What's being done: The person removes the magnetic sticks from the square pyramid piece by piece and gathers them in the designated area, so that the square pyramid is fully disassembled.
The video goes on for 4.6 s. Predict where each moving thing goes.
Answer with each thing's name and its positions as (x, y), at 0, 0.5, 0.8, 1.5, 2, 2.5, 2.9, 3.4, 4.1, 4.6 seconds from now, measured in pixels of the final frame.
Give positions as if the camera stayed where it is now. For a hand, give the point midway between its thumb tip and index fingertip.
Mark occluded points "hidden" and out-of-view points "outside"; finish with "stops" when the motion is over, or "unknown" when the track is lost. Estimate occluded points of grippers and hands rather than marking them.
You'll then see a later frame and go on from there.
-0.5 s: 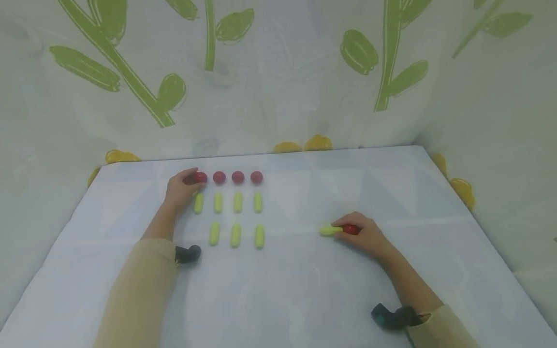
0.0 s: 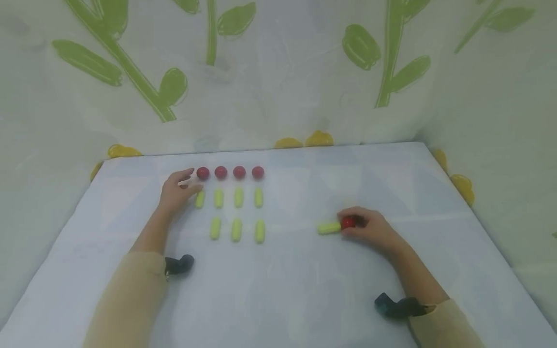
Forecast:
red magnetic ball: (347, 222) (344, 223) (343, 223) (341, 226) (341, 226) (342, 220) (332, 209) (314, 195) (287, 183) (275, 177)
light green magnetic stick: (329, 228) (327, 225) (325, 226) (323, 229) (325, 232) (317, 222) (298, 214) (275, 214) (241, 219) (202, 225)
left hand: (193, 176) (214, 186) (248, 199) (323, 229) (326, 234) (318, 221) (298, 212) (276, 214) (244, 218) (205, 223)
right hand: (338, 225) (337, 225) (337, 226) (334, 228) (335, 229) (337, 220) (327, 208) (310, 195) (284, 184) (273, 177)

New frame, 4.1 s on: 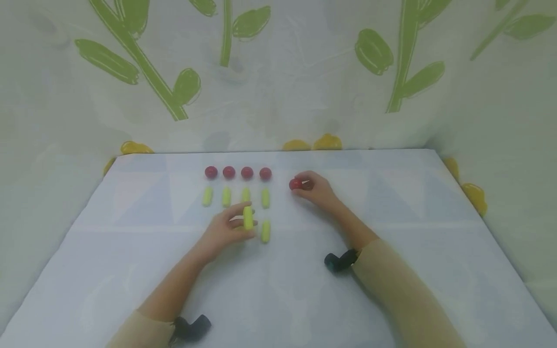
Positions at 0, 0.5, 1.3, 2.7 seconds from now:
red magnetic ball: (295, 185) (283, 178) stops
light green magnetic stick: (248, 218) (209, 223) (198, 224) (203, 224)
left hand: (251, 218) (213, 221) (201, 221) (201, 223)
right hand: (292, 185) (281, 178) (278, 173) (279, 174)

